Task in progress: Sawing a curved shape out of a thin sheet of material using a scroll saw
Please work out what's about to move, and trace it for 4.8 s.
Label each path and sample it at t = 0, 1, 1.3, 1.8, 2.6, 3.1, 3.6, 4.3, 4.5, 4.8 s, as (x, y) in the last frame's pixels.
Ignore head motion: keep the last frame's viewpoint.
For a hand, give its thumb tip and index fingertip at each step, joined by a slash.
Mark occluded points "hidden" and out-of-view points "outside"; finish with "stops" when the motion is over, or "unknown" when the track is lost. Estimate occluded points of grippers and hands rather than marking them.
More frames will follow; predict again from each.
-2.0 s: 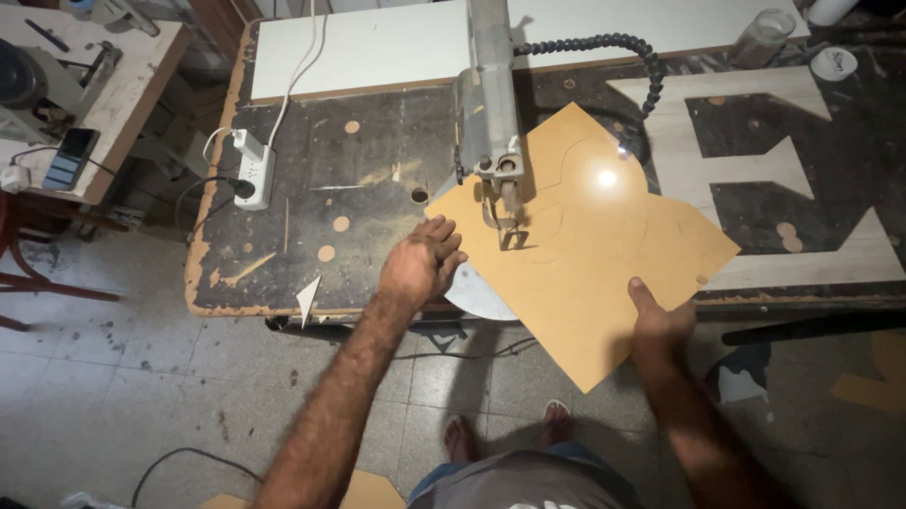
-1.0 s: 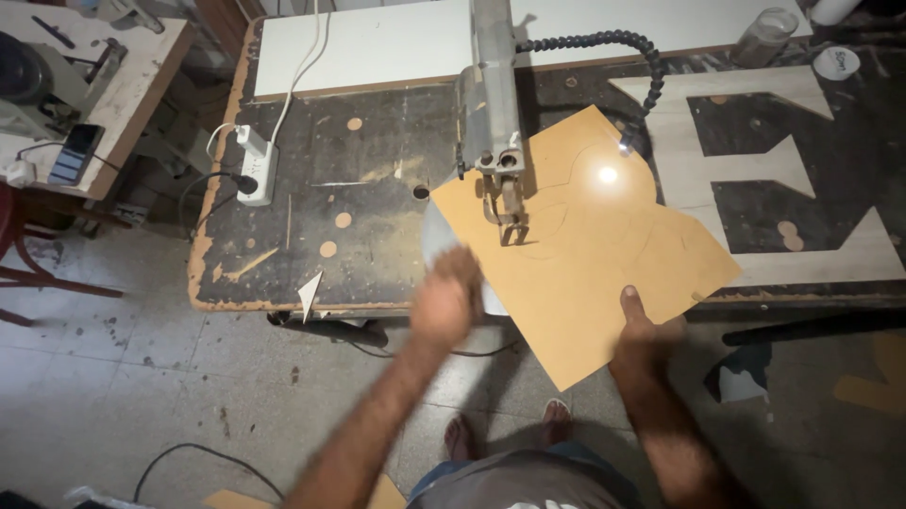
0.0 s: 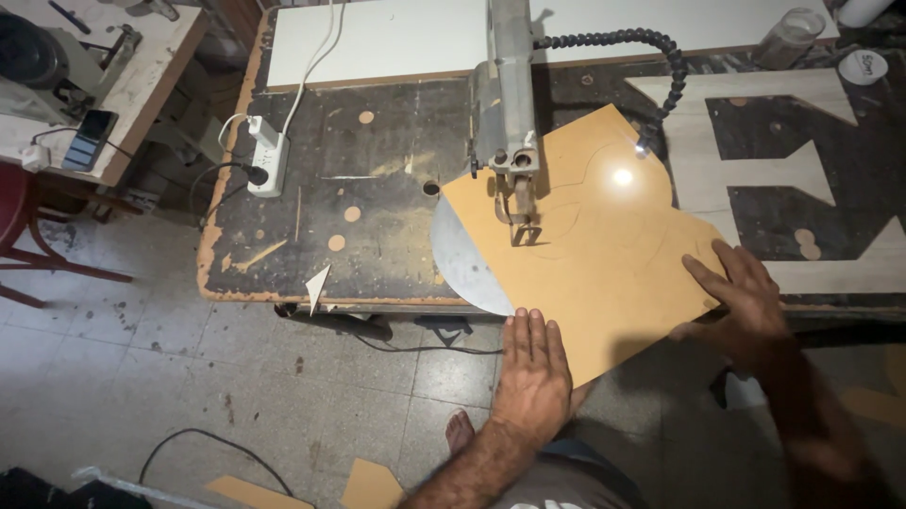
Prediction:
thin yellow-orange sheet: (595, 246) (594, 251) (593, 255) (590, 258) (587, 262) (585, 264) (582, 266) stops
left hand: (597, 385)/(551, 322) (566, 397)/(537, 323) (556, 393)/(532, 323) (540, 390)/(524, 319) (505, 384)/(508, 312) (487, 380)/(500, 305) (473, 370)/(490, 300) (517, 377)/(507, 325) (517, 375)/(509, 326) (518, 369)/(506, 325)
right hand: (677, 340)/(691, 265) (664, 354)/(685, 291) (657, 349)/(683, 298) (642, 355)/(678, 307) (611, 373)/(666, 323) (608, 379)/(655, 338) (604, 386)/(644, 345) (621, 383)/(641, 353) (614, 417)/(642, 335) (610, 400)/(631, 333)

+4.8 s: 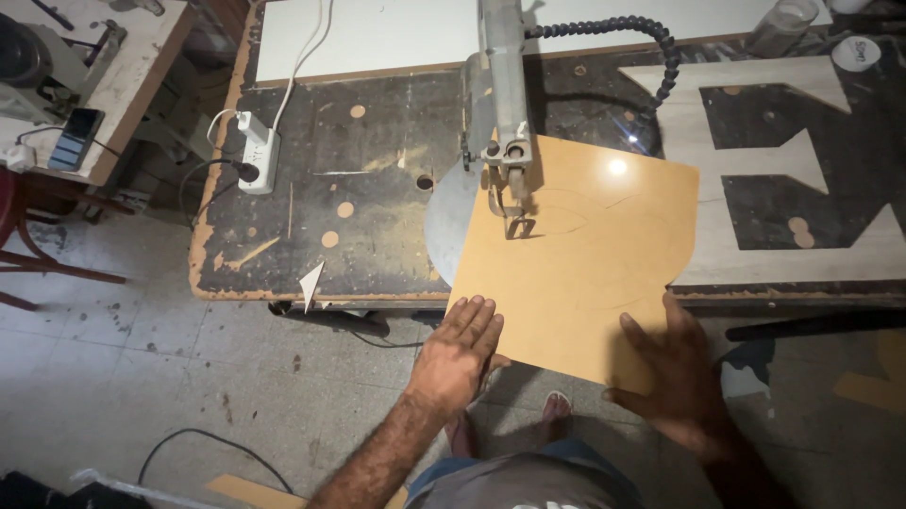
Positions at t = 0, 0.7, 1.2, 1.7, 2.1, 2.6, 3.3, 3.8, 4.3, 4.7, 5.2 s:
thin yellow-orange sheet: (573, 263) (569, 266) (564, 266) (562, 270) (559, 271) (558, 271) (553, 273) (549, 273) (541, 275) stops
left hand: (512, 360)/(500, 317) (495, 351)/(490, 310) (482, 343)/(480, 301) (461, 328)/(468, 289) (452, 323)/(460, 282) (448, 317)/(455, 276) (440, 304)/(452, 269) (427, 287)/(441, 254) (484, 406)/(486, 332) (521, 423)/(509, 345) (494, 405)/(497, 342)
right hand: (605, 390)/(625, 323) (585, 396)/(613, 327) (572, 407)/(598, 334) (554, 416)/(577, 356) (546, 418)/(574, 362) (535, 415)/(564, 362) (521, 420)/(550, 363) (510, 435)/(532, 369) (582, 403)/(587, 363) (645, 340)/(650, 275) (646, 364)/(643, 288)

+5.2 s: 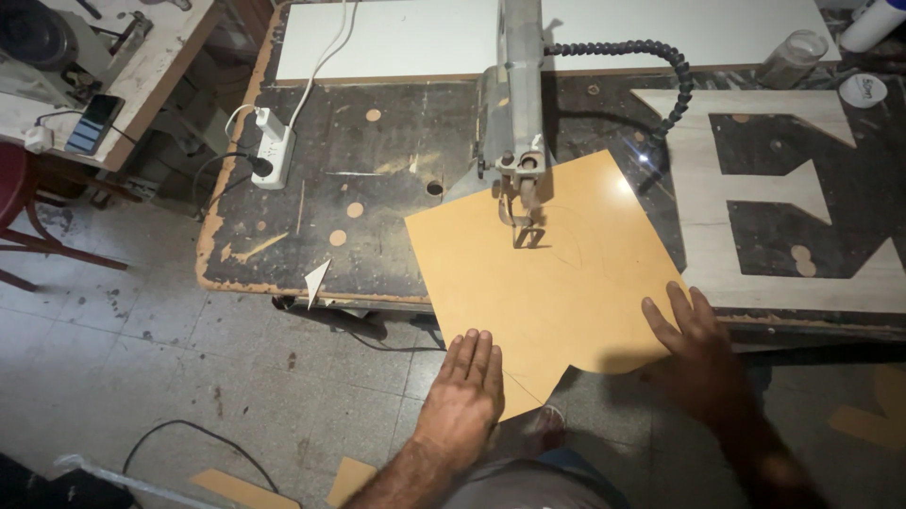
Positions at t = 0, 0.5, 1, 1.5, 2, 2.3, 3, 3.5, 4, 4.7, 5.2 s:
thin yellow-orange sheet: (545, 281) (544, 281) (542, 279) (539, 278) (536, 276) (534, 274) (532, 270) (529, 268) (528, 265) stops
left hand: (492, 412)/(499, 350) (478, 413)/(489, 341) (459, 407)/(478, 330) (434, 383)/(464, 319) (423, 372)/(460, 311) (417, 364)/(455, 305) (404, 350)/(447, 294) (400, 338)/(443, 283) (397, 324)/(440, 278) (395, 319)/(438, 271) (390, 319)/(438, 267)
right hand: (645, 382)/(647, 305) (631, 385)/(641, 310) (605, 386)/(631, 322) (591, 389)/(619, 328) (588, 386)/(612, 330) (578, 391)/(604, 332) (563, 394)/(596, 333) (554, 394)/(585, 335) (550, 389)/(584, 332) (548, 383)/(581, 330) (544, 382)/(579, 328)

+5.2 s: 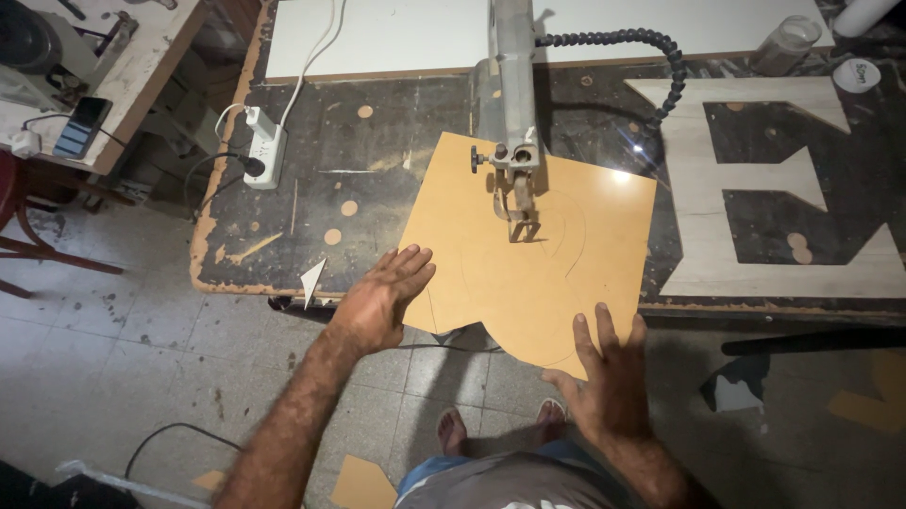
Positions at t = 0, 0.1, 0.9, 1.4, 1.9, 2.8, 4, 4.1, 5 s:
thin yellow-orange sheet: (525, 253) (525, 252) (525, 249) (522, 246) (521, 243) (522, 237) (521, 229) stops
left hand: (388, 318)/(435, 265) (387, 313)/(435, 262) (395, 314)/(433, 266) (403, 299)/(429, 257) (411, 281)/(428, 248) (413, 267)/(428, 238) (393, 308)/(429, 223) (402, 296)/(429, 222) (390, 245)/(431, 214)
right hand: (544, 377)/(578, 322) (547, 379)/(576, 322) (572, 394)/(580, 333) (578, 393)/(584, 340) (566, 393)/(576, 341) (552, 392)/(568, 335) (543, 381)/(559, 329) (542, 380)/(557, 327) (533, 374)/(550, 324)

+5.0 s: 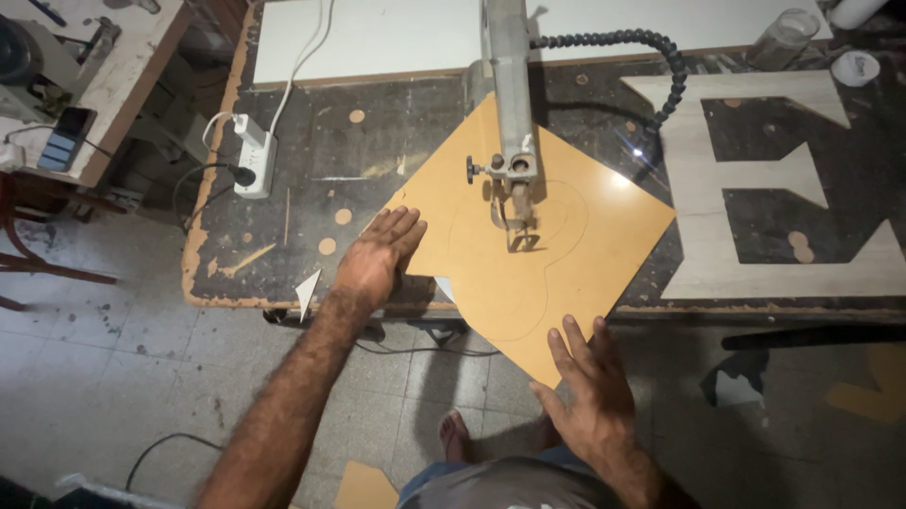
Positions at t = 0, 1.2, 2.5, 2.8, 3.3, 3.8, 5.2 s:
right hand: (534, 386)/(552, 335) (544, 395)/(550, 351) (526, 387)/(535, 350) (525, 385)/(533, 347) (527, 383)/(534, 344) (526, 381)/(534, 341) (529, 374)/(535, 333)

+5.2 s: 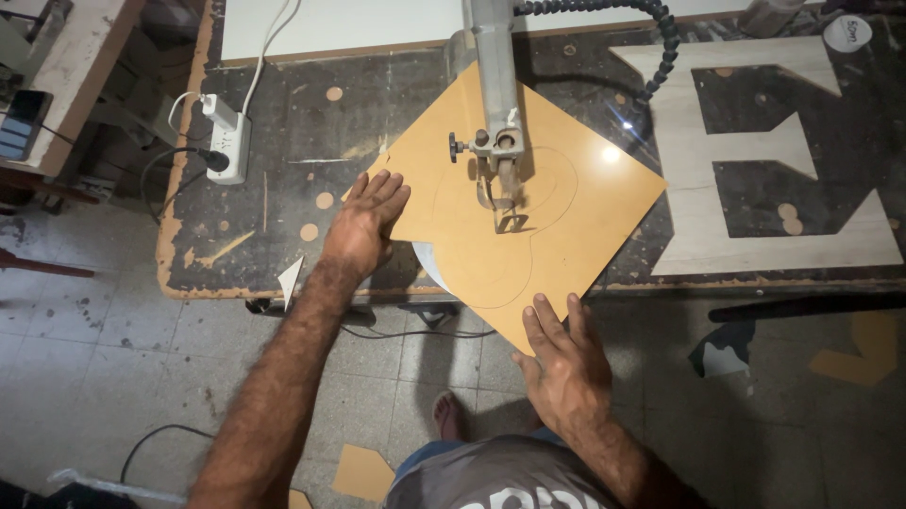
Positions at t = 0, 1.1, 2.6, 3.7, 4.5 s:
left hand: (381, 246)/(409, 187) (382, 245)/(408, 183) (385, 246)/(407, 200) (402, 263)/(406, 228) (414, 290)/(416, 257)
right hand: (520, 356)/(526, 315) (520, 350)/(525, 309) (548, 346)/(544, 307) (574, 328)/(565, 288) (590, 306)/(582, 271)

